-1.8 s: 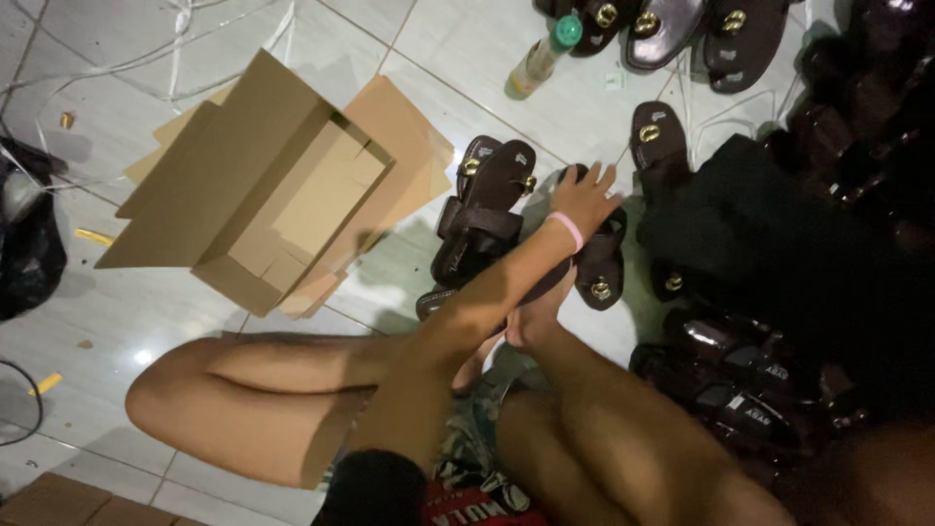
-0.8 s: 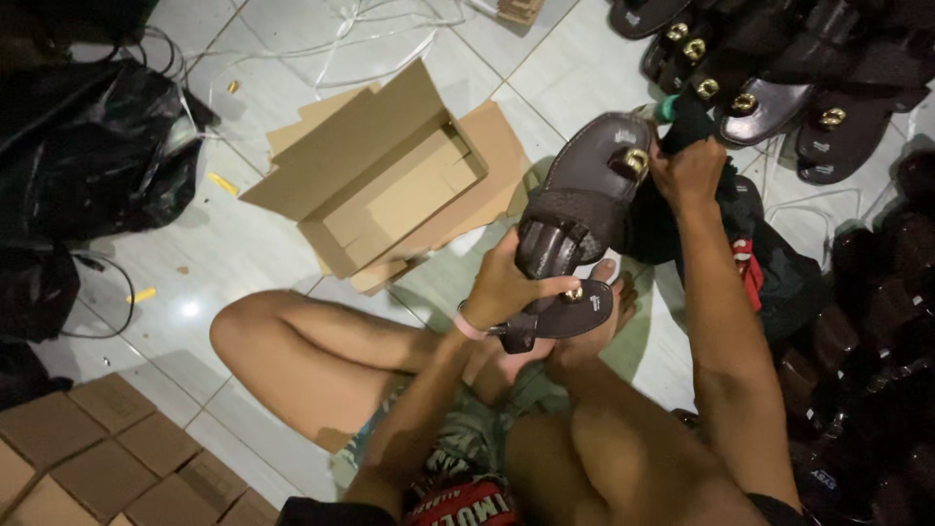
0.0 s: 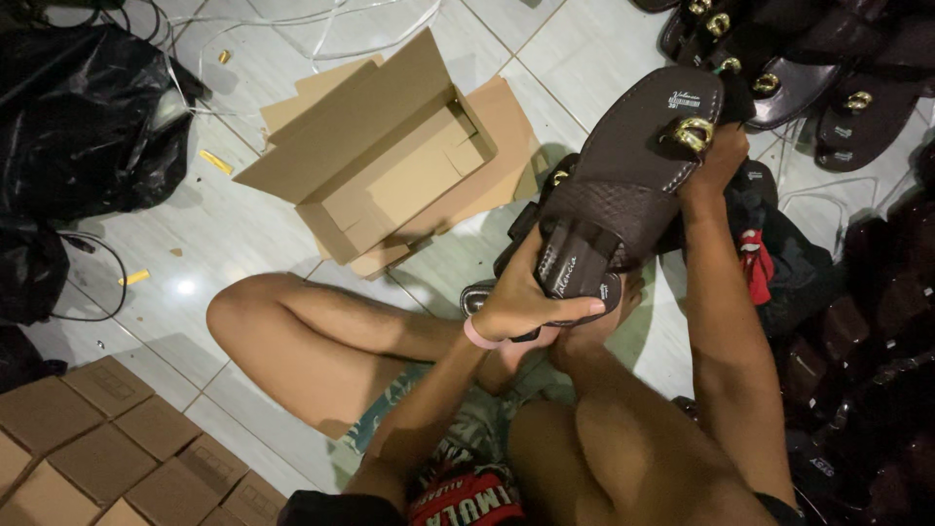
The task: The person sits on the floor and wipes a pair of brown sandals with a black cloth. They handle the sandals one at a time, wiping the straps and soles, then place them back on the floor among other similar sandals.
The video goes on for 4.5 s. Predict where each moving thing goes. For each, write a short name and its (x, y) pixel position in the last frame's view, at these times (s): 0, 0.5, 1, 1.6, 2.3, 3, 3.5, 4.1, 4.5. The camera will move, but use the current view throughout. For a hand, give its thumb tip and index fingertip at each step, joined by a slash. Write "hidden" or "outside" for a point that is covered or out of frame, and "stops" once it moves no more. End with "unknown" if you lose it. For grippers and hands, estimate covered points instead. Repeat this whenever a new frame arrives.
black cloth: (767, 248) (760, 243) (764, 240) (752, 233) (674, 249) (667, 263) (660, 256) (655, 257) (667, 270)
clear bottle with green cap: (723, 96) (734, 104) (738, 89) (663, 76) stops
brown sandal with gold toe ring: (625, 187) (605, 170) (589, 166) (564, 159) (569, 170) (566, 169) (562, 171) (545, 172) (570, 182)
left hand: (598, 308)/(583, 222) (588, 273)/(565, 224) (592, 281)/(572, 230) (546, 243)/(558, 223) (538, 246)/(546, 232) (487, 235)/(538, 220) (494, 264)/(562, 233) (537, 277)/(556, 230) (544, 256)/(550, 240)
right hand: (698, 109)/(703, 122) (802, 99)/(792, 113) (760, 76)/(790, 86) (701, 170)/(705, 181) (593, 273)/(634, 287) (591, 306)/(615, 313) (560, 295)/(602, 295) (575, 290)/(615, 294) (614, 341)/(637, 332)

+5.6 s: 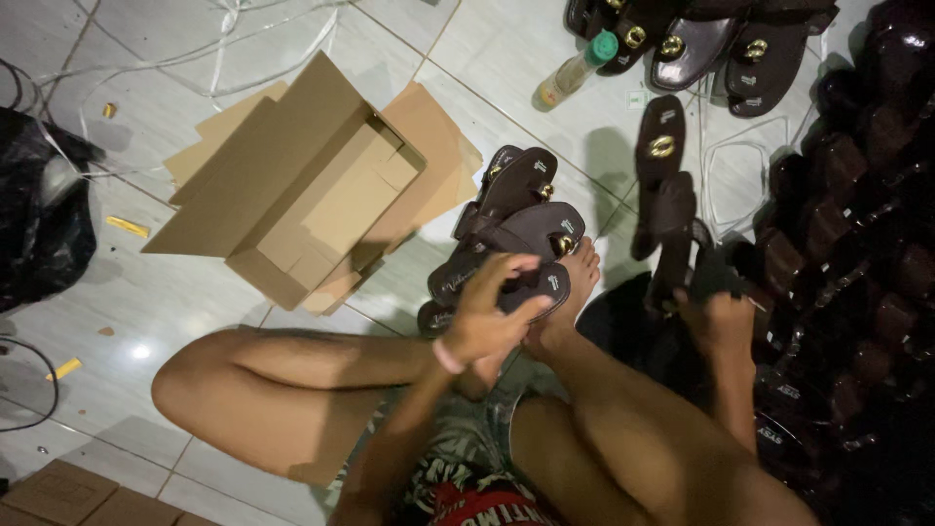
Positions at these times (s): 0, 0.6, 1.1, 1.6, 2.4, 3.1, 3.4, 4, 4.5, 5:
black cloth: (672, 314) (664, 296) (614, 286) (582, 260) (589, 279) (558, 273) (565, 274) (673, 289) (663, 281) (582, 286)
brown sandal with gold toe ring: (662, 178) (479, 193) (495, 186) (515, 171) (492, 176) (517, 171) (520, 178) (524, 233) (516, 250) hidden
brown sandal with gold toe ring: (675, 270) (634, 256) (655, 205) (655, 205) (655, 205) (655, 205) (655, 205) (655, 205) (699, 200) (512, 219)
left hand: (552, 304)/(534, 255) (492, 243)/(524, 208) (484, 245)/(517, 213) (518, 236)/(519, 214) (451, 218)/(528, 203) (463, 232)/(513, 192) (471, 226)/(525, 203) (516, 286)/(522, 269) (499, 296)/(478, 231) (565, 281)/(541, 211)
right hand: (676, 293)/(696, 285) (655, 298)/(678, 275) (606, 290)/(604, 285) (554, 273)/(586, 284) (564, 296)/(575, 311) (526, 298)/(570, 286) (541, 312)/(580, 296) (691, 230)/(740, 219) (709, 211)/(735, 211) (589, 247)/(589, 253)

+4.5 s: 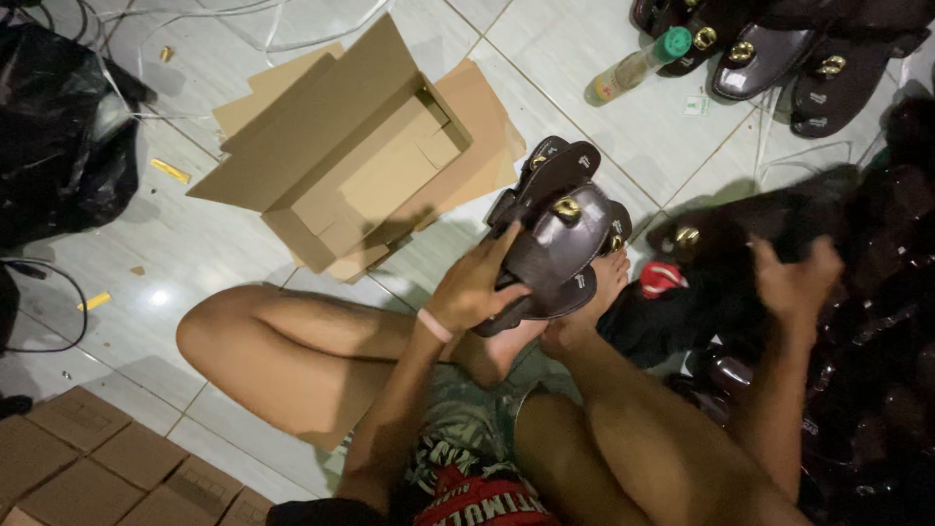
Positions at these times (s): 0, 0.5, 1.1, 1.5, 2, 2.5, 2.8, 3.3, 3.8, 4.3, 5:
black cloth: (694, 300) (614, 293) (627, 278) (612, 259) (615, 259) (596, 262) (606, 253) (591, 258) (587, 256) (603, 261) (599, 257)
brown sandal with gold toe ring: (752, 222) (561, 216) (527, 202) (530, 172) (538, 173) (533, 178) (547, 184) (548, 175) (532, 171) stops
left hand: (526, 292)/(514, 224) (599, 287)/(584, 212) (475, 173)/(555, 154) (471, 154)/(557, 143) (477, 150)/(565, 143) (485, 146)/(552, 145) (501, 147)/(560, 145) (505, 156)/(526, 137) (494, 157)/(511, 138) (478, 157)/(532, 138) (475, 162)/(542, 150)
right hand: (755, 235)/(783, 237) (627, 255)/(625, 261) (597, 311)/(614, 305) (572, 280)/(609, 290) (575, 270)/(606, 274) (570, 291)/(607, 291) (582, 279)/(624, 282) (552, 279)/(585, 267) (543, 280)/(593, 278) (550, 304)/(597, 299) (567, 278)/(603, 273)

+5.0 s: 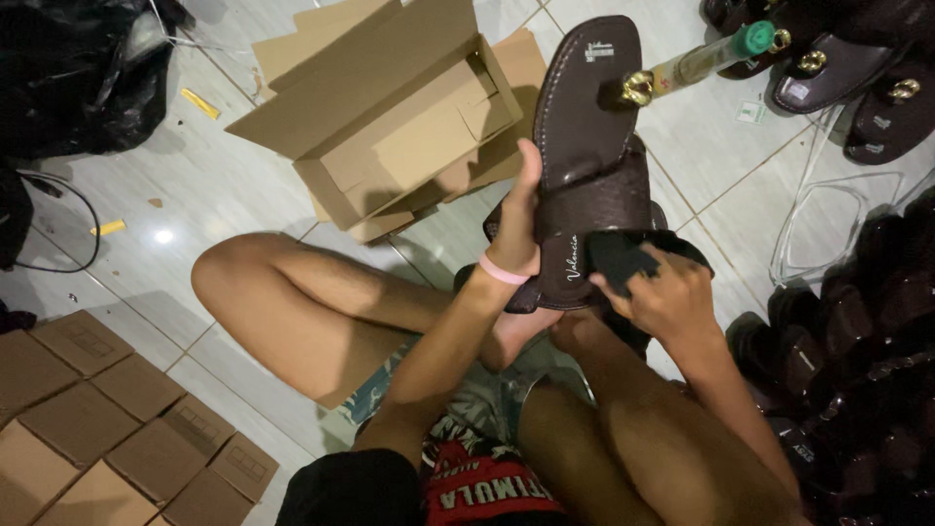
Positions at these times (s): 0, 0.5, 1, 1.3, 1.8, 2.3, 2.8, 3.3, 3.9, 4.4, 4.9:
black cloth: (631, 260) (648, 243) (656, 245) (680, 290) (663, 304) (676, 297) (696, 297) (713, 197) (734, 122) (782, 174) (717, 250)
brown sandal with gold toe ring: (589, 164) (608, 182) (617, 187) (604, 191) (563, 208) (520, 232) (599, 212) (565, 204) (544, 203) (536, 194) (533, 182)
brown sandal with gold toe ring: hidden hidden hidden hidden hidden hidden hidden hidden outside outside (602, 154)
brown sandal with gold toe ring: (833, 58) (833, 58) (833, 58) (833, 58) (833, 58) (833, 58) (833, 58) (833, 58) outside outside (666, 280)
left hand: (525, 143)/(595, 140) (569, 196)/(589, 159) (569, 197)/(594, 164) (557, 199)/(587, 180) (551, 203)/(541, 162) (516, 213)/(498, 189) (608, 210)/(583, 152) (542, 214)/(532, 171) (517, 215)/(512, 190) (527, 212)/(506, 167) (631, 199)/(642, 155)
right hand: (594, 277)/(632, 277) (602, 271)/(616, 263) (600, 257)/(606, 248) (599, 250)/(607, 243) (661, 315)/(673, 310) (644, 297)/(674, 295) (717, 238)/(743, 230) (743, 41)/(821, 14) outside outside (644, 319)/(661, 307)

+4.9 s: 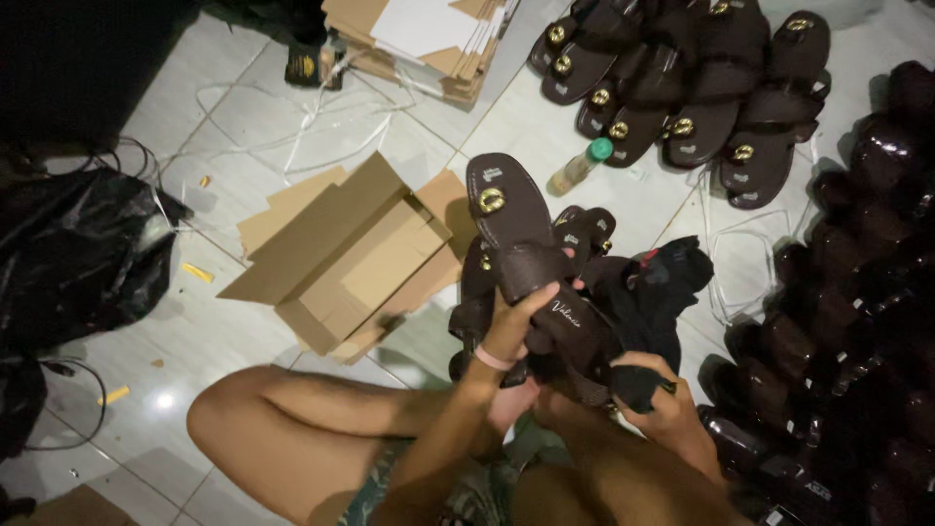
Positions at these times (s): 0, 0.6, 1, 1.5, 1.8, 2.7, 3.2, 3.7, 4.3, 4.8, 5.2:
black cloth: (650, 314) (699, 289) (644, 246) (656, 251) (652, 242) (645, 256) (623, 267) (636, 269) (615, 286) (615, 290) (607, 284)
clear bottle with green cap: (579, 168) (579, 168) (572, 170) (616, 162) (680, 139) (566, 159) stops
brown sandal with gold toe ring: (529, 256) (400, 226) (497, 275) (506, 251) (512, 247) (495, 239) (509, 239) (520, 234) (483, 236) (481, 241) (496, 232)
brown sandal with gold toe ring: (581, 351) (526, 345) (526, 345) (526, 345) (526, 345) (526, 345) (526, 345) (526, 345) hidden hidden hidden
left hand: (556, 288)/(557, 251) (441, 278)/(453, 238) (456, 267)/(541, 275) (475, 259)/(537, 254) (475, 257)/(542, 251) (460, 251)/(524, 244) (477, 259)/(520, 247) (497, 268)/(518, 240) (427, 256)/(520, 241) (430, 266)/(515, 247) (448, 264)/(516, 247)
right hand: (611, 389)/(619, 375) (719, 244)/(743, 269) (589, 159)/(609, 147) (659, 137)/(700, 145) (744, 142)/(722, 151) (590, 250)/(600, 256) (538, 304)/(575, 305) (537, 300)/(563, 293) (555, 365)/(581, 347) (564, 345)/(577, 349) (541, 327)/(578, 340)

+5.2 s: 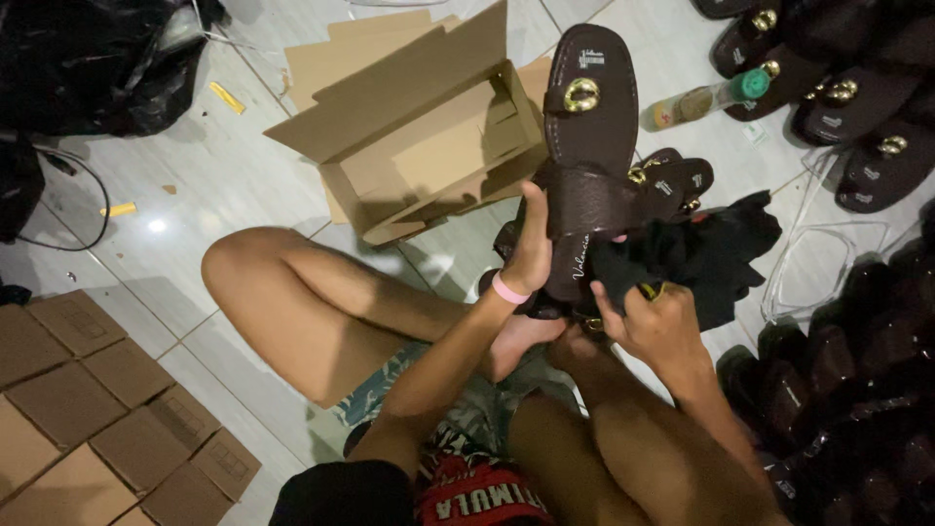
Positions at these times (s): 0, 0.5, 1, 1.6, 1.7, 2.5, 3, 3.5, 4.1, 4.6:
black cloth: (690, 260) (693, 261) (704, 232) (687, 234) (694, 238) (702, 230) (697, 230) (702, 233) (755, 252) (768, 298)
brown sandal with gold toe ring: (590, 164) (598, 175) (615, 216) (627, 231) (627, 234) (615, 226) (612, 229) (612, 233) (577, 315) (586, 329)
left hand: (524, 184)/(604, 187) (546, 191)/(614, 188) (571, 254)/(604, 233) (577, 284)/(607, 235) (574, 288)/(605, 236) (562, 273)/(602, 233) (562, 269)/(603, 238) (560, 271)/(602, 229) (551, 339)/(558, 288) (586, 326)/(579, 292)
right hand: (596, 282)/(632, 308) (600, 316)/(643, 320) (644, 294)/(688, 263) (606, 325)/(655, 277) (607, 320)/(659, 276) (618, 311)/(665, 271) (613, 299)/(676, 282) (643, 296)/(707, 293) (847, 250)/(852, 279) (813, 276)/(835, 289)

